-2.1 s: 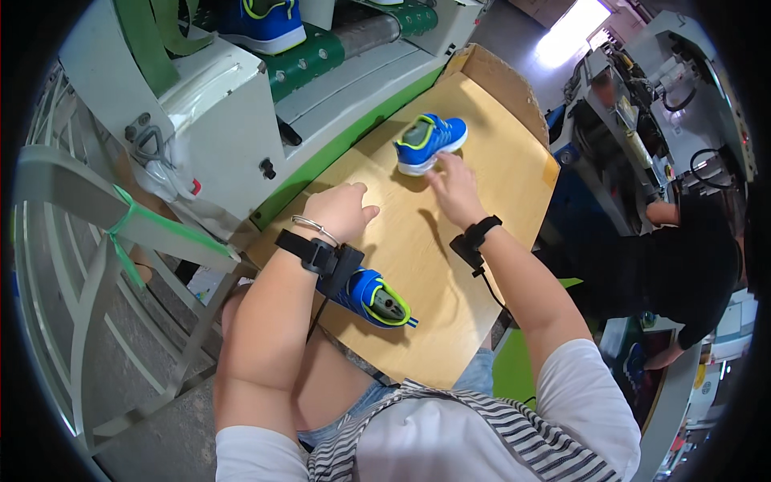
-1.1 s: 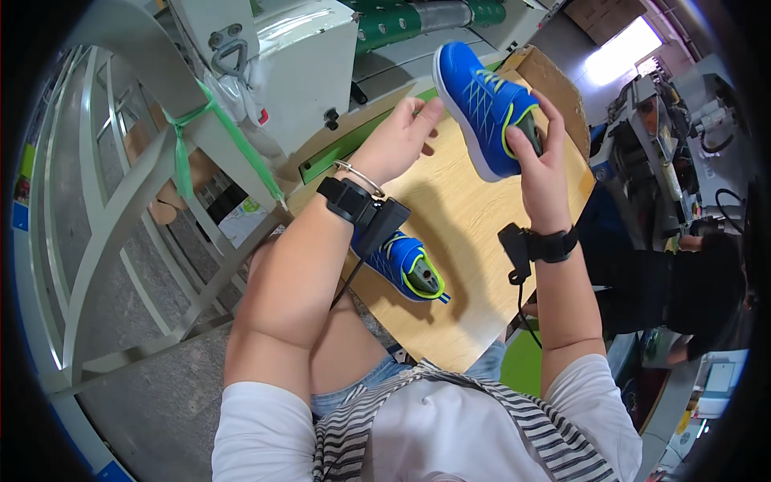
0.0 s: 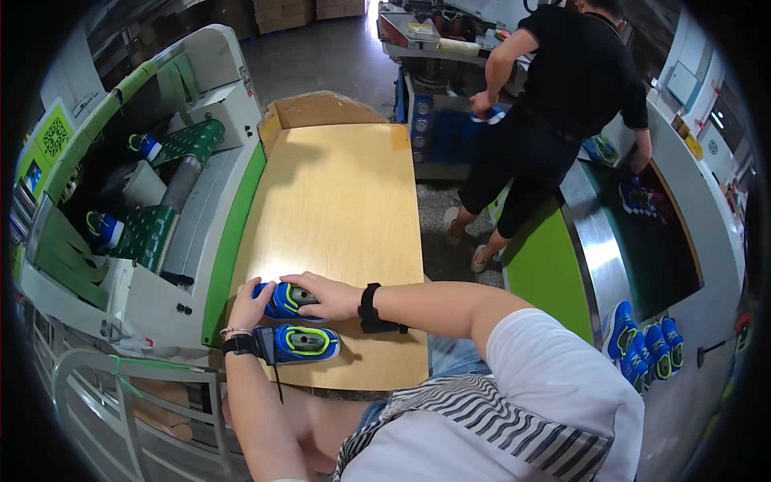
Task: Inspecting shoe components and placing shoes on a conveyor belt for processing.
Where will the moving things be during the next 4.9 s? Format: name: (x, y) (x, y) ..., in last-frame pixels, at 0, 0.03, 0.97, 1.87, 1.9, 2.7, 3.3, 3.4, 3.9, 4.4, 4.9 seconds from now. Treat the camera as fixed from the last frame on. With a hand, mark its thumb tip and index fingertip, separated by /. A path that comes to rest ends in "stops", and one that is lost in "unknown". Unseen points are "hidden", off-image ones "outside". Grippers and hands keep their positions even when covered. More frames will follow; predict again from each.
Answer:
blue sneaker with lime trim: (287, 300) (286, 301) (264, 283) (129, 243) (129, 243) (109, 237) stops
blue sneaker with lime trim: hidden hidden (291, 205) (294, 235) (293, 236) (162, 149) (148, 158) stops
blue sneaker with lime trim: hidden hidden hidden hidden hidden hidden (252, 165) (252, 165) (274, 217) (276, 267) (246, 267)
left hand: (271, 285)/(258, 280) (271, 285)/(258, 281) (245, 264)/(238, 266) (167, 246)/(174, 227) (168, 247)/(174, 227) (209, 248)/(210, 233) (216, 256)/(217, 249) (217, 256)/(218, 249) (217, 251)/(220, 245) (230, 256)/(229, 252) (200, 253)/(197, 248)
right hand: (304, 312)/(283, 278) (304, 312)/(282, 278) (291, 274)/(290, 243) (308, 245)/(307, 201) (307, 249)/(308, 205) (200, 157)/(186, 131) (307, 293)/(285, 276) (284, 272)/(266, 252) (276, 199)/(292, 181) (292, 258)/(295, 235) (272, 270)/(270, 230)

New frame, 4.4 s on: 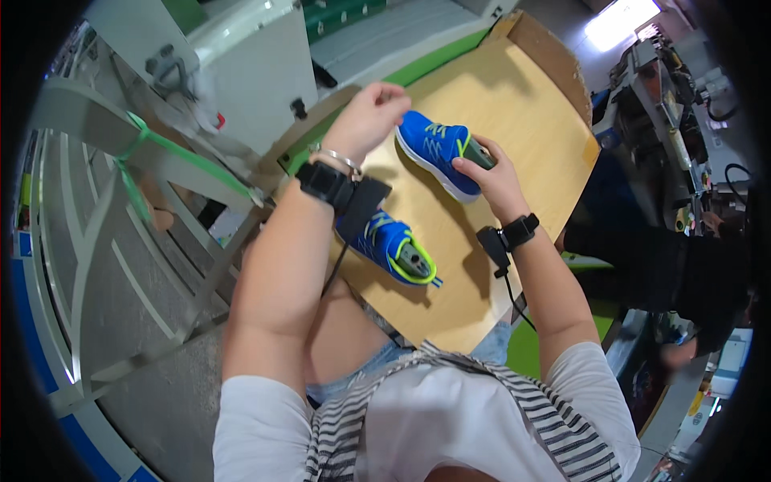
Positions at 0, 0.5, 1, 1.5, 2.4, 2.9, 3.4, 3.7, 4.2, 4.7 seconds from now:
blue sneaker with lime trim: (442, 154) (442, 137) (426, 191) (417, 194) (431, 199) (396, 55) (334, 10) (322, 6) (307, 3) outside
blue sneaker with lime trim: hidden hidden hidden hidden (532, 109) (500, 90) (478, 146) (480, 134) outside outside
left hand: (407, 99)/(401, 91) (388, 67)/(374, 58) (442, 196)/(444, 178) (431, 180)/(441, 170) (444, 160)/(439, 134) (386, 68)/(438, 67) (346, 11)/(379, 3) (332, 7)/(385, 15) (332, 21)/(372, 11) (349, 55)/(381, 43)
right hand: (459, 159)/(471, 139) (458, 164)/(481, 123) (415, 219)/(425, 192) (417, 221)/(430, 193) (445, 201)/(447, 182) (507, 54)/(509, 57) (492, 120)/(494, 117) (450, 158)/(497, 127) outside (425, 248)/(426, 202)

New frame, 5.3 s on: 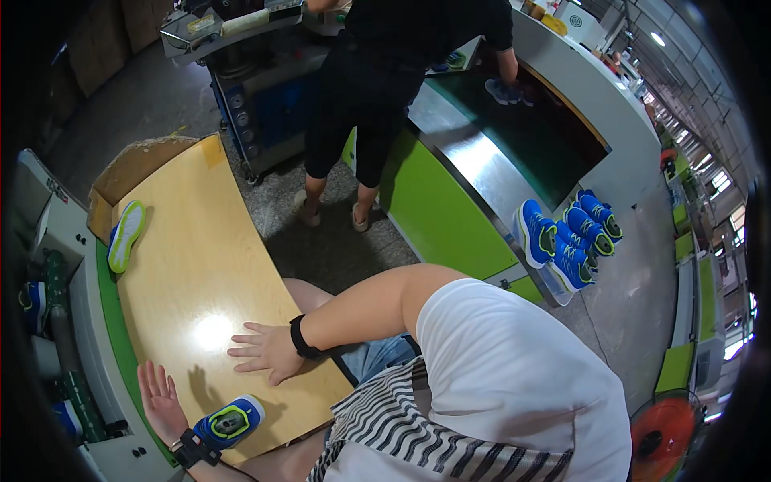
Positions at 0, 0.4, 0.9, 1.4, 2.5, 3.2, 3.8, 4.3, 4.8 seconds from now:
blue sneaker with lime trim: (229, 423) (229, 423) (229, 423) (229, 423) (219, 437) (83, 427) hidden hidden hidden
blue sneaker with lime trim: (125, 236) (125, 236) (125, 245) (147, 248) (197, 393) (192, 398) (36, 299) hidden hidden
blue sneaker with lime trim: hidden hidden hidden hidden (119, 340) (119, 340) (119, 340) (119, 340) (173, 437)
left hand: (140, 387)/(138, 367) (136, 391)/(137, 369) (127, 400)/(126, 377) (119, 395)/(123, 374) (122, 396)/(123, 378) (88, 425)/(81, 378) (89, 422)/(80, 385) (96, 402)/(90, 372) (129, 387)/(129, 369)
right hand: (274, 387)/(237, 370) (274, 374)/(241, 358) (136, 230)/(122, 214) (175, 232)/(160, 224) (251, 431)/(207, 414) (204, 395)/(168, 368) unknown

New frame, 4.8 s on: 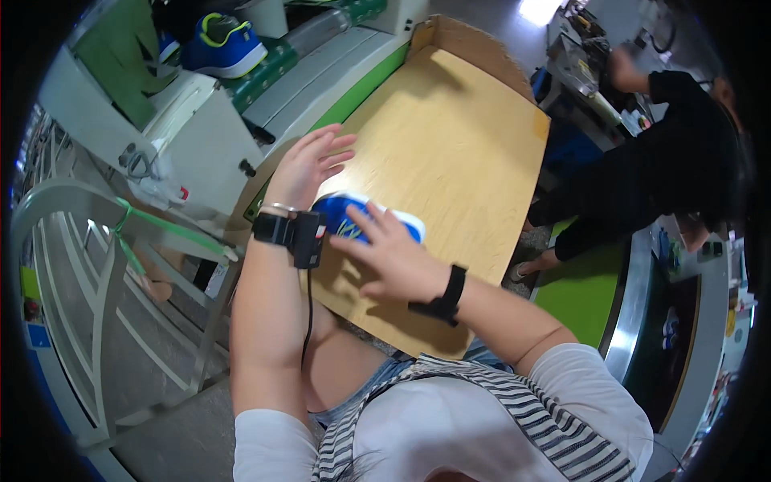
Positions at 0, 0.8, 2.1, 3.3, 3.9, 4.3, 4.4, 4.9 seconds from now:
blue sneaker with lime trim: (365, 223) (364, 210) (374, 255) stops
blue sneaker with lime trim: hidden (472, 74) (479, 104) (418, 222) (407, 215) stops
left hand: (327, 133)/(339, 126) (328, 146)/(327, 137) (394, 178)/(391, 162) (407, 216)/(413, 190) (415, 220)/(416, 193) stops
right hand: (368, 277)/(341, 231) (362, 224)/(380, 199) (482, 109)/(496, 96) (401, 233)/(407, 200) (405, 237)/(412, 200) stops

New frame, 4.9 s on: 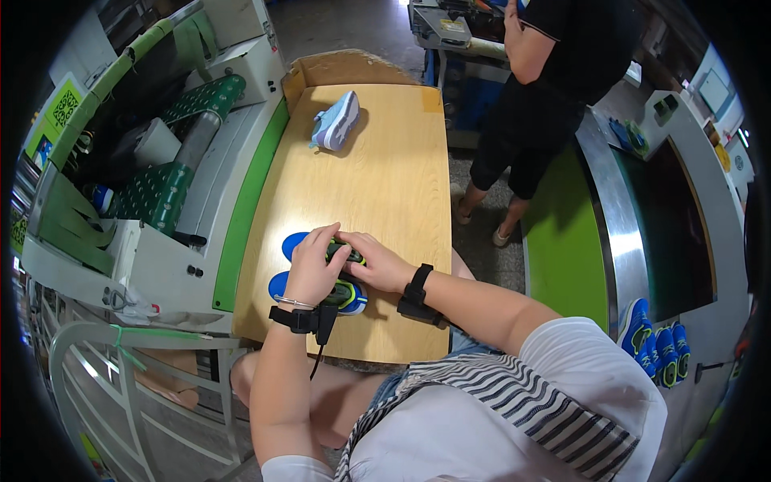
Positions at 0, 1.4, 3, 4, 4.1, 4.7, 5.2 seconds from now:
blue sneaker with lime trim: (324, 251) (331, 258) (334, 260) stops
light blue and lilac sneaker: (335, 122) (347, 189) (354, 199) (317, 226) stops
left hand: (345, 248)/(337, 227) (351, 255)/(342, 235) (353, 254)/(345, 235) (325, 237)/(312, 215) (337, 246)/(317, 217) stops
right hand: (347, 265)/(338, 234) (369, 210)/(369, 180) (378, 203)/(378, 178) (349, 233)/(349, 210) stops

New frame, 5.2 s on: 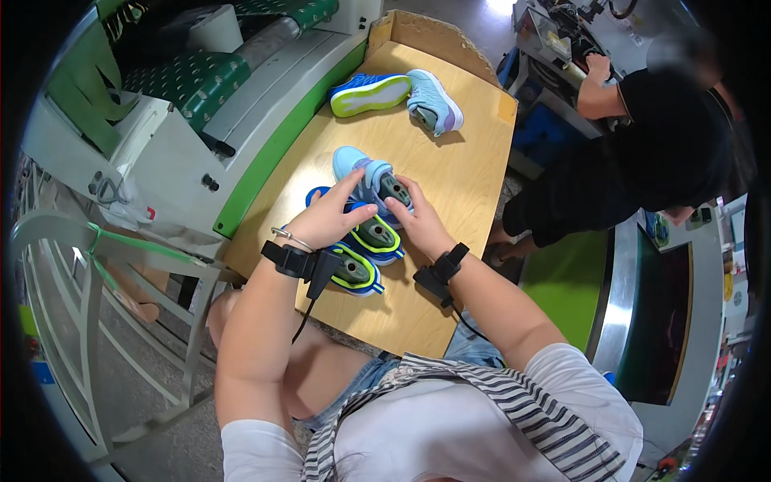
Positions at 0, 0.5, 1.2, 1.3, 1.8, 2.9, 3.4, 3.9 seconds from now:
blue sneaker with lime trim: (365, 231) (365, 231) (365, 231) (365, 231) (365, 231) (365, 231) (365, 231) (368, 149)
light blue and lilac sneaker: (372, 183) (304, 88) (188, 72) (180, 77) (129, 77) stops
blue sneaker with lime trim: (370, 94) (370, 94) (370, 94) (370, 94) (370, 94) (357, 101) (233, 68) (212, 65)
light blue and lilac sneaker: (434, 102) (434, 102) (430, 63) (381, 6) outside stops
left hand: (373, 209)/(361, 172) (284, 119)/(329, 115) (202, 103)/(218, 80) (203, 111)/(215, 87) (237, 118)/(250, 98) (299, 137)/(306, 127) (241, 122)/(268, 99) (224, 122)/(248, 92)
right hand: (390, 198)/(397, 179) (396, 114)/(397, 90) (449, 66)/(460, 59) (411, 16)/(425, 3) (341, 38)/(358, 22) (369, 105)/(386, 76) (288, 103)/(296, 63) (386, 139)/(398, 109)

